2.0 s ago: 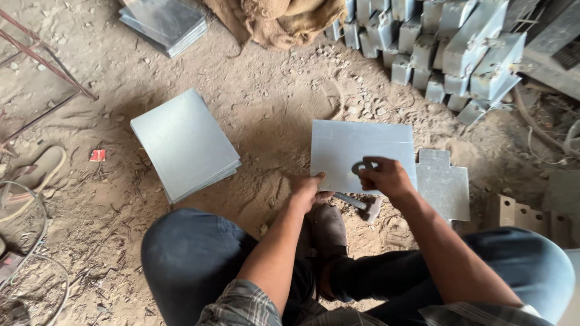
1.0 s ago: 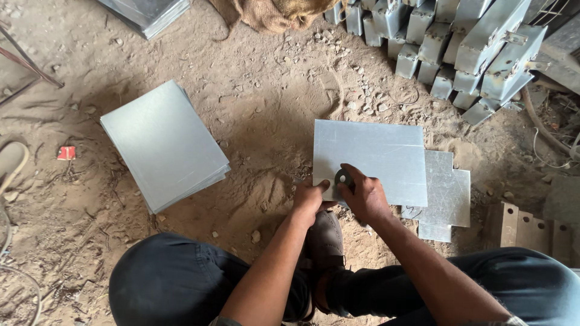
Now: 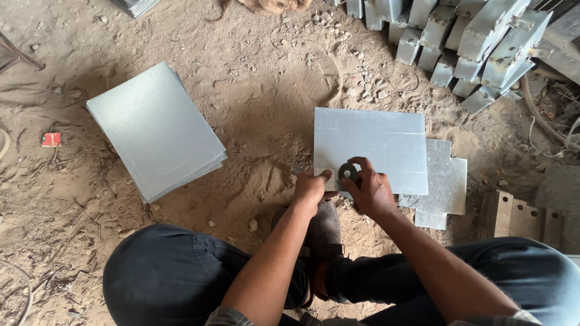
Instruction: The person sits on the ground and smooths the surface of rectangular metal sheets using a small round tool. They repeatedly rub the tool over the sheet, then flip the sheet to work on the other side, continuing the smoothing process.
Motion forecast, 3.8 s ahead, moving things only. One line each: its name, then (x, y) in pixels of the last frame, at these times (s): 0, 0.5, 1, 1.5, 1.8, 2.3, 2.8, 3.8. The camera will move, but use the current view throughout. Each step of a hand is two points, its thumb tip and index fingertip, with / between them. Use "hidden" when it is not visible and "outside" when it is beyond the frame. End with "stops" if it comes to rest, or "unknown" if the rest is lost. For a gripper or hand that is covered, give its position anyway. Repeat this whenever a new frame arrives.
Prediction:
right hand: (347, 178)/(353, 162) (344, 175)/(347, 160) (348, 183)/(350, 168) (346, 174)/(349, 160) (347, 175)/(348, 161) (345, 175)/(345, 163) (351, 180)/(355, 166) (344, 193)/(342, 180)

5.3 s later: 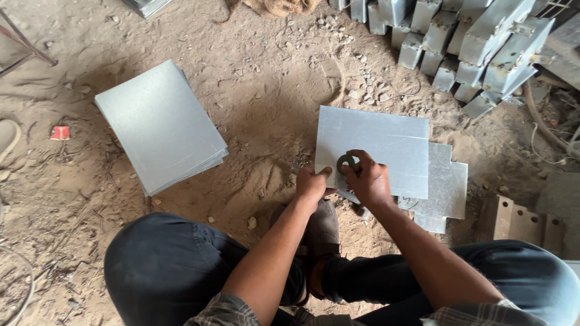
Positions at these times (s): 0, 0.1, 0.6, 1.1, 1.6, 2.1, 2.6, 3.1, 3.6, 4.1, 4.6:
dark round metal washer: (345, 164) (345, 164) (353, 167) (333, 158) (320, 159) (320, 159) (317, 157) (318, 157) (315, 155) (333, 153) (316, 153)
right hand: (344, 168)/(348, 155) (345, 167)/(349, 156) (352, 172)/(353, 157) (335, 159)/(331, 153) (321, 160)/(313, 157) (323, 161)/(315, 157) (317, 158)/(310, 155) (321, 157)/(315, 153) (317, 154)/(312, 151) (335, 155)/(331, 148) (315, 151)/(312, 144)

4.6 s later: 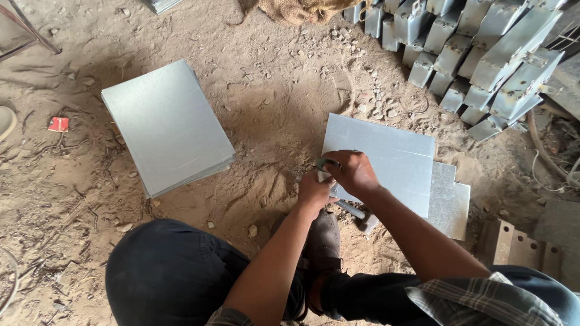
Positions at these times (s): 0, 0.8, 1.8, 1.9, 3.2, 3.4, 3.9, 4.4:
rectangular metal sheet: (377, 165) (374, 164) (373, 165) (373, 165) (390, 130) (392, 120) (386, 123) (384, 124)
dark round metal washer: (327, 165) (374, 179) (443, 176) (442, 175) (448, 165) (460, 162) stops
small square metal template: (328, 184) (325, 183) (307, 172) (301, 172) (314, 125) (309, 112) (302, 115) (299, 118)
left hand: (333, 176)/(336, 175) (333, 176)/(332, 174) (322, 172)/(312, 171) (313, 166)/(307, 166) (322, 138)/(326, 127) (318, 126)/(320, 114) (311, 128)/(311, 116) (308, 131)/(308, 119)
right hand: (327, 163)/(323, 156) (371, 176)/(369, 174) (446, 171)/(438, 167) (447, 171)/(438, 167) (432, 171)/(438, 163) (442, 164)/(451, 153) (442, 167)/(452, 149) (439, 164)/(445, 154)

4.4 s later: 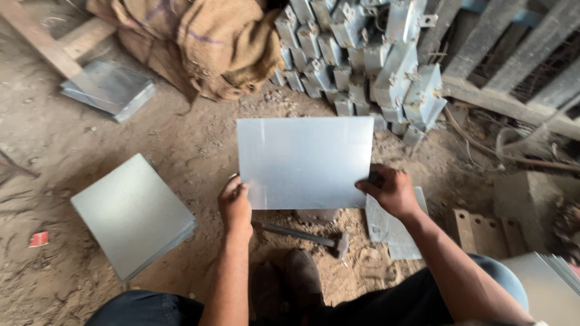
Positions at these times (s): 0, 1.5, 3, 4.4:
rectangular metal sheet: (305, 163) outside hidden hidden
small square metal template: (233, 177) (241, 259) (100, 241) (139, 225)
rectangular metal sheet with diagonal scratch: (132, 216) (132, 216) (132, 216) (115, 222)
left hand: (243, 186)/(242, 176) (244, 277)/(243, 258) (75, 210)/(94, 219) (156, 241)/(140, 218)
right hand: (357, 184)/(362, 174) outside (315, 243)/(318, 234) (196, 225)/(201, 221)

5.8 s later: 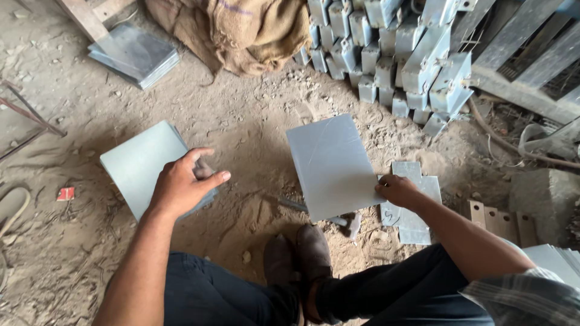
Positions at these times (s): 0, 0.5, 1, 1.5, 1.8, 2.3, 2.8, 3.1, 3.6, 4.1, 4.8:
small square metal template: (203, 170) (289, 178) (309, 208) (313, 205) stops
left hand: (227, 178)/(209, 155) (279, 176)/(286, 162) (304, 206)/(300, 207) (308, 203)/(302, 203) (307, 199)/(302, 199) (308, 199)/(301, 198) (308, 201)/(301, 201) (308, 201)/(301, 199) (307, 201)/(300, 198) (306, 201)/(299, 198) (308, 218)/(296, 205)
right hand: (377, 188)/(380, 187) (374, 203)/(381, 205) (376, 217)/(387, 205) (371, 226)/(390, 228) (359, 217)/(375, 207) (356, 212)/(372, 206) (360, 204)/(366, 195) (361, 209)/(360, 200) stops

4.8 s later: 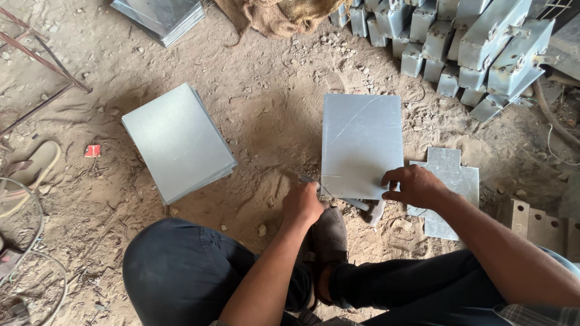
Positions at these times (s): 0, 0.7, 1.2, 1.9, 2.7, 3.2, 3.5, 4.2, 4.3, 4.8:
left hand: (326, 203)/(314, 188) (329, 198)/(317, 197) (329, 199)/(316, 199) (324, 197)/(314, 194) (322, 197)/(314, 193) (322, 197)/(314, 194) (321, 195)/(313, 192) (321, 198)/(316, 181) (322, 198)/(316, 181) (330, 203)/(317, 163)
right hand: (385, 196)/(385, 185) (376, 198)/(375, 189) (376, 204)/(373, 192) stops

